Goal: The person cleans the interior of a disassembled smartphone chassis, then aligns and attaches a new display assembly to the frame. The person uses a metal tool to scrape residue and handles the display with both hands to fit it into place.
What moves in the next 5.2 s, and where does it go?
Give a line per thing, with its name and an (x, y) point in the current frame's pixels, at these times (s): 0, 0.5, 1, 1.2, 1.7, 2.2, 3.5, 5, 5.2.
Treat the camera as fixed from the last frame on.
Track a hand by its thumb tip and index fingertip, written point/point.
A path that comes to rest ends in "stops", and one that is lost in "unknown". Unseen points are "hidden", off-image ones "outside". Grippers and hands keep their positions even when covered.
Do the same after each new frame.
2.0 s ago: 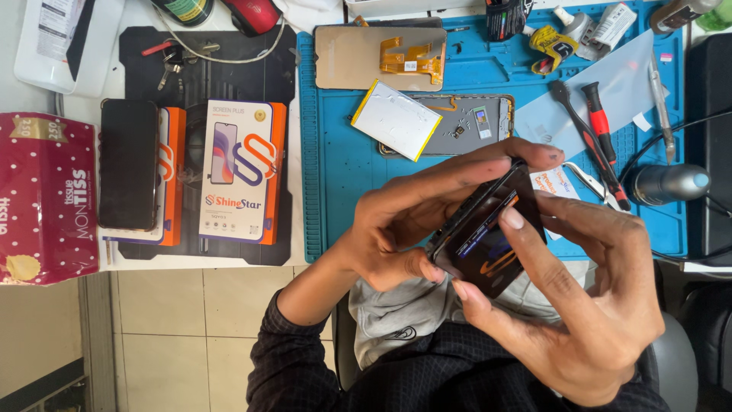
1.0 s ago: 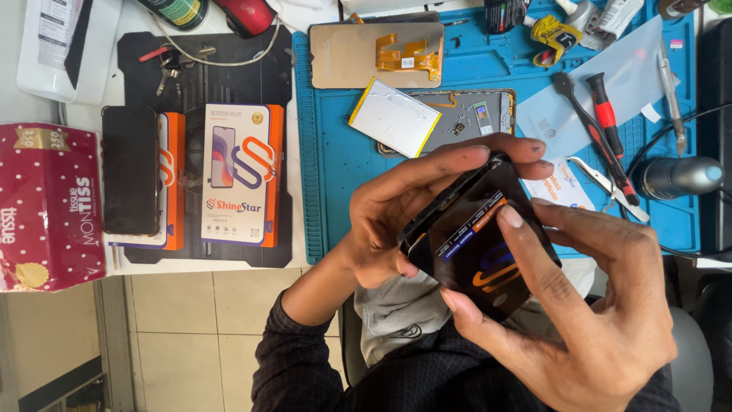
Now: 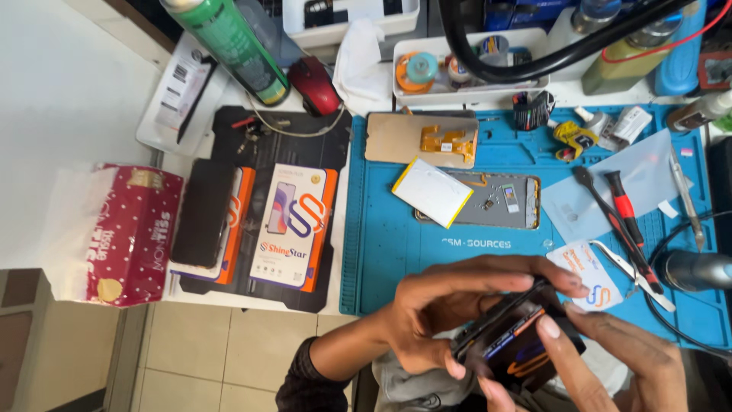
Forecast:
black smartphone with new display assembly: (518, 340) (512, 332) (506, 326) (507, 320) (497, 331) (492, 338) (489, 371) (494, 380) (494, 376)
left hand: (457, 371)/(526, 279) (440, 347)/(498, 253) (432, 325)/(463, 244) (428, 322)/(459, 263) (415, 340)/(452, 262) (429, 365)/(426, 239) (436, 316)/(536, 241) (466, 321)/(546, 256) (467, 317)/(541, 251)
right hand: (497, 361)/(537, 315) (491, 371)/(523, 312) (477, 381)/(515, 306) (471, 375)/(510, 299) (470, 380)/(507, 310) (483, 390)/(531, 320) (584, 340)/(568, 337) (615, 338)/(560, 335) (626, 354)/(576, 315)

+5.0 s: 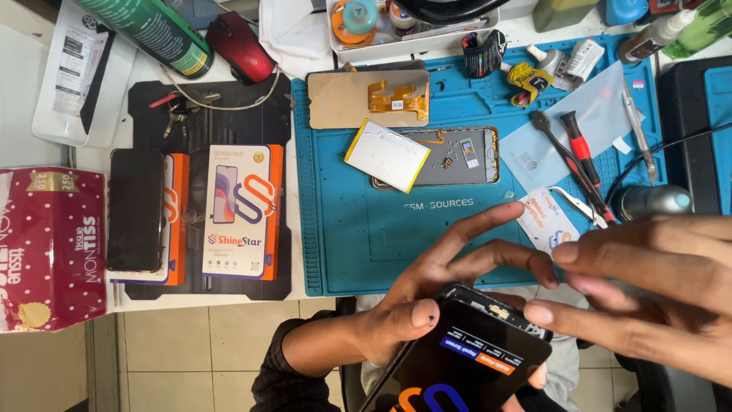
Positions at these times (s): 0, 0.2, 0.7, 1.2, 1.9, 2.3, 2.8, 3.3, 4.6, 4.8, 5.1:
black smartphone with new display assembly: (463, 360) (463, 357) (469, 353) (467, 317) (471, 322) (473, 318) (476, 318) (478, 318) (482, 317) (482, 318) (479, 306)
left hand: (426, 308)/(509, 214) (426, 303)/(504, 209) (426, 321)/(480, 191) (435, 385)/(344, 222) (415, 377)/(380, 251) (421, 383)/(376, 254) (412, 382)/(426, 246) (412, 385)/(441, 257) (420, 379)/(455, 258) (420, 379)/(456, 260) (454, 385)/(454, 238)
right hand: (583, 290)/(528, 298) (593, 303)/(543, 274) (591, 296)/(580, 268) (505, 359)/(526, 273) (494, 372)/(534, 292) (494, 368)/(538, 292) (484, 369)/(492, 310) (482, 369)/(464, 302) (480, 355)/(471, 297) (481, 353)/(469, 297) (485, 346)/(478, 279)

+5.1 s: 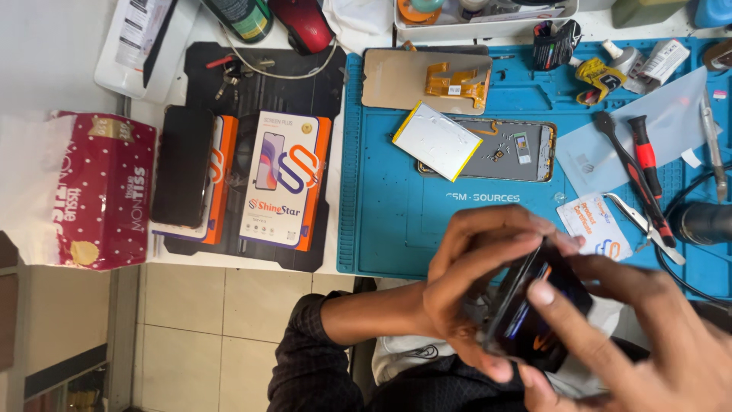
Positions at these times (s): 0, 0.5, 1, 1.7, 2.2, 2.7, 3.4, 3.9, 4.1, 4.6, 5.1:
black smartphone with new display assembly: (535, 307) (521, 264) (520, 254) (540, 306) (533, 305) (532, 305) (534, 308) (531, 308) (532, 308) (534, 304) (530, 301)
left hand: (505, 381)/(525, 233) (560, 333)/(495, 193) (560, 321)/(503, 187) (491, 344)/(568, 240) (476, 336)/(564, 243) (474, 336)/(564, 246) (474, 333)/(562, 250) (472, 332)/(562, 252) (477, 331)/(562, 254) (485, 332)/(565, 259) (485, 324)/(565, 254)
right hand: (526, 348)/(535, 280) (537, 326)/(524, 245) (533, 317)/(530, 228) (507, 333)/(554, 278) (505, 340)/(549, 282) (506, 339)/(551, 284) (507, 342)/(550, 284) stops

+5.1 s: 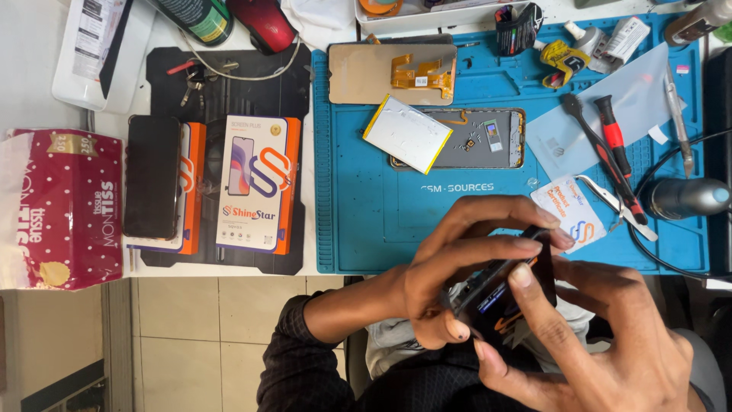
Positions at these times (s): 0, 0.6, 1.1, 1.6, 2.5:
black smartphone with new display assembly: (503, 291) (488, 270) (480, 260) (498, 255) (581, 313)
left hand: (456, 319)/(531, 241) (438, 295)/(504, 208) (421, 279)/(490, 194) (436, 266)/(508, 191) (580, 318)/(599, 280)
right hand: (491, 336)/(520, 270) (471, 322)/(500, 240) (451, 306)/(492, 222) (456, 290)/(500, 221) (537, 329)/(629, 297)

